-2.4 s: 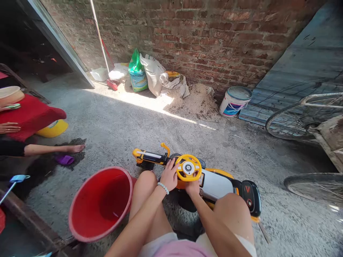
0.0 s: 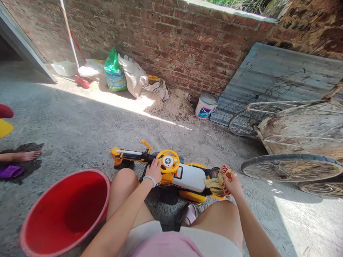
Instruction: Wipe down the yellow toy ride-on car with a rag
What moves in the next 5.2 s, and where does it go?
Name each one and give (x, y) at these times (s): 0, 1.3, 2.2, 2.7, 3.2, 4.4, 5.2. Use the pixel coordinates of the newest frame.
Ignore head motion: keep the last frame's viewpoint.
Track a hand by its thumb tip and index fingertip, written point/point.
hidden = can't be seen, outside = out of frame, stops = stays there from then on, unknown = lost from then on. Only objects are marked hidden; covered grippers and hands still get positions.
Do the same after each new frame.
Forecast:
yellowish patterned rag: (219, 183) (209, 183) (181, 173) (196, 178) (195, 178) (175, 157) (156, 156)
yellow toy ride-on car: (176, 177) (176, 176) (177, 171) (177, 170) (177, 169) (176, 174) (175, 173)
left hand: (159, 172)/(162, 160) (159, 175)/(161, 161) (165, 172)/(162, 162) (165, 172)/(162, 162) (164, 172)/(162, 162) (165, 173)/(164, 161) (159, 179)/(162, 165)
right hand: (223, 176)/(225, 173) (207, 179)/(209, 174) (177, 181)/(175, 174) (198, 170)/(199, 164) (197, 172)/(196, 166) (173, 162)/(174, 156) (158, 159)/(157, 156)

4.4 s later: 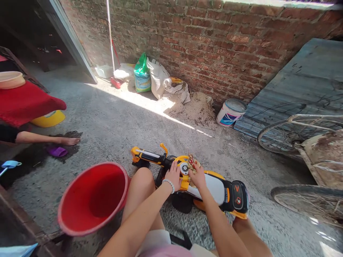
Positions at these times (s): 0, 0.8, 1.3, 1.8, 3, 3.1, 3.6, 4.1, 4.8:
yellowish patterned rag: (192, 164) (173, 160) (197, 166) (182, 170) (177, 180) (183, 187) (189, 166) (189, 187) (186, 183)
left hand: (181, 180)/(180, 167) (174, 185)/(177, 170) (173, 185)/(178, 169) (170, 184)/(175, 165) (173, 176)/(171, 169) (176, 173)/(175, 169) (178, 174)/(178, 175) stops
right hand: (190, 169)/(191, 163) (175, 163)/(173, 160) (191, 171)/(192, 166) (180, 183)/(178, 173) (181, 187)/(178, 179) (186, 186)/(184, 179) (191, 169)/(191, 161) (183, 181)/(183, 181) (191, 173)/(191, 173)

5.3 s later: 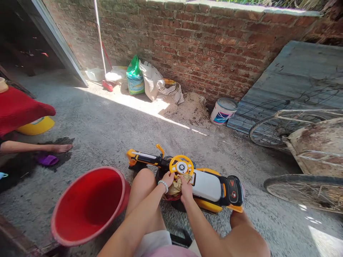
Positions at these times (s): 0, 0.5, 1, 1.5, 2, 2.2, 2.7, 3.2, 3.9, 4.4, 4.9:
yellowish patterned rag: (177, 186) (192, 164) (158, 158) (162, 168) (160, 167) (167, 175) (239, 191) (236, 186) (237, 190) (235, 188) (228, 175)
left hand: (174, 173)/(175, 175) (171, 175)/(171, 174) (149, 166)/(153, 156) (149, 167)/(153, 155) (148, 168)/(151, 155) (149, 167)/(152, 154) (151, 164)/(151, 153) (172, 169)/(173, 158) (174, 172)/(173, 164) stops
right hand: (181, 175)/(181, 175) (189, 168)/(191, 164) (158, 157)/(159, 156) (160, 170)/(161, 168) (158, 170)/(158, 168) (168, 175)/(167, 172) (244, 188)/(244, 183) (236, 192)/(237, 183) (235, 197)/(238, 189) (236, 189)/(237, 180) (220, 180)/(218, 180)

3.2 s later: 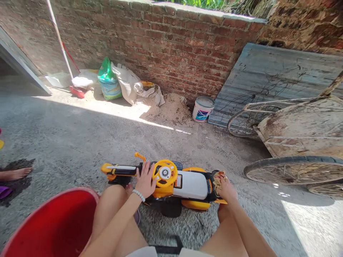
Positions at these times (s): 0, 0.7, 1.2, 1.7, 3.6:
yellowish patterned rag: (219, 181) (220, 185) (218, 183) (211, 171) (205, 199)
right hand: (219, 187)/(220, 177) (219, 192)/(221, 183) (218, 184)/(219, 174) (205, 177)/(203, 177) (203, 187)/(204, 189)

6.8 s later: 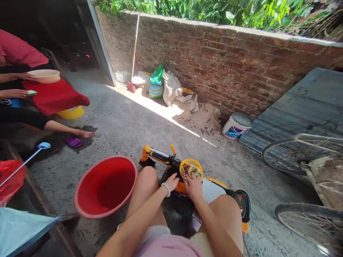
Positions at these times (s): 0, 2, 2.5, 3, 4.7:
yellowish patterned rag: (191, 171) (196, 190) (191, 185) (187, 180) (198, 186)
left hand: (180, 177)/(179, 172) (187, 176)/(186, 177) (183, 173)/(184, 170) (180, 169)/(183, 170) (177, 169)/(176, 164)
right hand: (186, 179)/(185, 174) (200, 180)/(200, 180) (195, 176)/(196, 176) (185, 178)/(187, 172) (195, 176)/(195, 178)

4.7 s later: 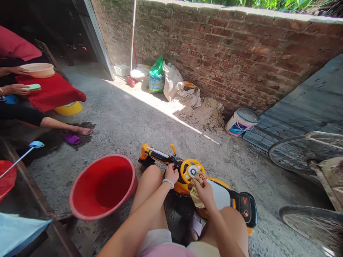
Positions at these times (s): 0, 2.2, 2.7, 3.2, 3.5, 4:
yellowish patterned rag: (198, 189) (167, 166) (172, 164) (157, 154) (166, 162) (177, 170)
yellow toy ride-on car: (198, 188) hidden hidden (205, 192) stops
right hand: (195, 178)/(196, 180) (173, 163)/(172, 163) (170, 169)/(166, 163) (163, 160)/(160, 151) (168, 164)/(168, 159) (180, 169)/(178, 158)

